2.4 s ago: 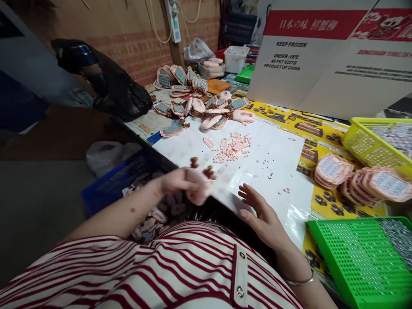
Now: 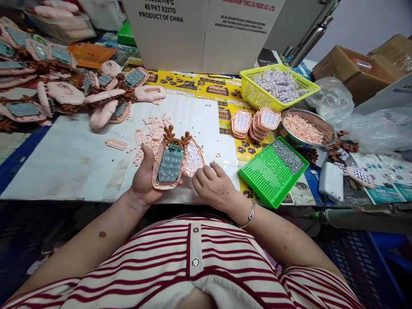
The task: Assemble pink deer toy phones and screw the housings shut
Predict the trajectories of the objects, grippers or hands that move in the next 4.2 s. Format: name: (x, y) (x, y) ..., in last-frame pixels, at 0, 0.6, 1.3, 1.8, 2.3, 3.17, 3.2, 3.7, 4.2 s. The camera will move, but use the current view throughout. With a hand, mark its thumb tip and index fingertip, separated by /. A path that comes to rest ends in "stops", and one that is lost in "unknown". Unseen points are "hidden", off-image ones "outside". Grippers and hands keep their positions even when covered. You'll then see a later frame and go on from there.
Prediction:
gray electric screwdriver: (370, 221) (370, 221) (370, 221) (370, 221) (370, 221) (370, 221) (370, 221) (370, 221) (370, 197)
pink antlered housing with circuit board: (170, 163) (168, 172) (180, 156) (185, 161) (181, 170) (207, 157) (207, 157) (183, 161) (219, 185)
pink keypad front housing: (192, 158) (198, 170) (193, 160) (196, 164) (191, 167) (205, 151) (205, 152) (193, 159) hidden
left hand: (146, 140)/(179, 145) (148, 139)/(184, 147) (184, 153)/(188, 142) (180, 149)/(187, 143) (190, 164)/(188, 159) (202, 169)/(200, 155) (204, 169)/(200, 154) (176, 148)/(183, 141) (226, 178)/(228, 173)
right hand: (197, 178)/(197, 179) (206, 172)/(189, 162) (176, 180)/(186, 147) (183, 182)/(183, 155) (190, 178)/(186, 176) (211, 158)/(205, 153) (211, 158)/(205, 153) (187, 179)/(186, 167) (336, 197)/(319, 181)

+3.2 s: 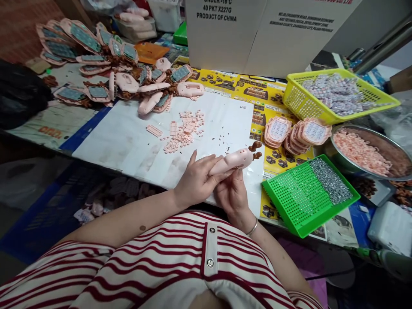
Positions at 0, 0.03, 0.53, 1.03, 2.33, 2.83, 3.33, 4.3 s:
gray electric screwdriver: (394, 263) (394, 263) (394, 263) outside outside (385, 198) (395, 220) (411, 212)
pink antlered housing with circuit board: (232, 162) (232, 163) (208, 161) (239, 195) (244, 196) (244, 196) (243, 199) (241, 202)
pink keypad front housing: (232, 156) (233, 157) (214, 158) hidden hidden hidden hidden hidden
left hand: (225, 173)/(225, 158) (227, 174)/(226, 158) (205, 147)/(212, 141) (247, 189)/(250, 184) (255, 193)/(253, 187) (258, 194)/(255, 186) (256, 197)/(253, 190) (253, 203)/(251, 193)
right hand: (237, 165)/(231, 157) (237, 164)/(230, 158) (208, 180)/(209, 167) (410, 260)/(380, 229) (351, 187)/(335, 178) (289, 182)/(283, 175) (302, 199)/(290, 182) (331, 189)/(329, 184)

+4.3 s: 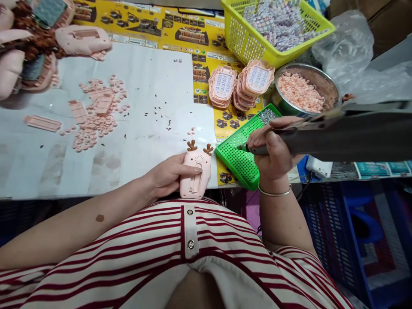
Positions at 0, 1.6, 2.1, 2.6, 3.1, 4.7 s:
gray electric screwdriver: (335, 137) (345, 222) (343, 126) (348, 135) (324, 187) (334, 131)
pink antlered housing with circuit board: (195, 173) (196, 179) (198, 162) (194, 153) (193, 151) (196, 154)
left hand: (206, 170)/(207, 159) (212, 175)/(212, 168) (206, 160)/(203, 144) (201, 146)/(196, 133) stops
right hand: (269, 132)/(269, 127) (243, 216)/(243, 200) (267, 128)/(269, 121) (272, 130)/(270, 125) (234, 189)/(241, 169) (269, 125)/(268, 121)

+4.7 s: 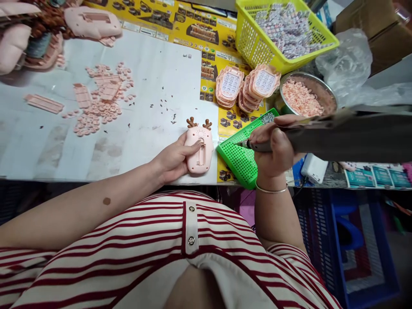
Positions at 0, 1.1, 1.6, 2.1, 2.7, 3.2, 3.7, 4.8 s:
gray electric screwdriver: (335, 137) (302, 182) (312, 179) (321, 172) stops
pink antlered housing with circuit board: (199, 150) (199, 148) (200, 148) (179, 163) (31, 183) hidden hidden hidden
pink housing with circuit board: (18, 10) (18, 10) (18, 10) (18, 10) (18, 10) outside hidden (141, 153)
left hand: (204, 142)/(201, 128) (206, 144)/(201, 126) (206, 143)/(203, 127) (172, 170)/(192, 144) (24, 190)/(64, 157) (17, 11)/outside unknown
right hand: (276, 127)/(274, 123) (184, 181)/(207, 167) (212, 191)/(220, 174) unknown

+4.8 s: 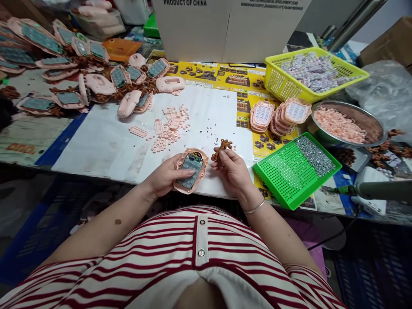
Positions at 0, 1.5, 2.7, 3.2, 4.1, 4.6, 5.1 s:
pink housing with circuit board: (191, 171) (194, 189) (190, 187) (192, 184) (188, 150) (179, 165) (194, 167)
brown antler piece: (222, 151) (210, 175) (207, 170) (209, 166) (195, 127) (196, 136) (212, 142)
pink keypad front housing: (262, 114) (262, 114) (262, 114) (262, 114) (231, 124) (205, 167) (214, 173)
left hand: (197, 172)/(199, 159) (201, 192)/(205, 179) (200, 190)/(205, 182) (200, 185)/(207, 177) (195, 147)/(200, 144) (185, 166)/(194, 162) (201, 168)/(206, 162)
right hand: (219, 150)/(215, 150) (208, 165)/(205, 164) (211, 175)/(211, 177) (214, 163)/(214, 167) (239, 142)/(234, 145) (227, 158)/(213, 151) (222, 166)/(206, 153)

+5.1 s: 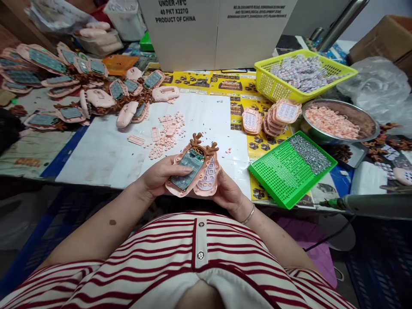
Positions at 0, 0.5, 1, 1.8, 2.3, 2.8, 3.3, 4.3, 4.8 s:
pink housing with circuit board: (187, 170) (176, 160) (176, 161) (196, 158) (194, 162) (199, 162) (195, 169) (211, 154) (189, 159)
brown antler piece: (203, 145) (182, 133) (179, 133) (202, 140) (189, 144) (200, 139) (189, 155) (228, 135) (173, 136)
pink keypad front housing: (207, 175) (213, 164) (204, 162) (203, 160) (200, 162) (204, 162) (199, 163) (205, 147) (196, 155)
left hand: (193, 171)/(199, 165) (180, 160)/(190, 151) (170, 141)/(184, 143) (203, 156)/(197, 139) (202, 153)/(201, 150) (200, 152)/(205, 148) (199, 160)/(196, 154) (206, 164)/(204, 150) (181, 147)/(190, 140)
right hand: (215, 167)/(201, 156) (222, 163)/(203, 159) (208, 165)/(201, 157) (188, 176)/(196, 149) (191, 175)/(205, 148) (193, 175)/(200, 150) (200, 170)/(196, 166) (214, 155)/(210, 149) (193, 178)/(196, 156)

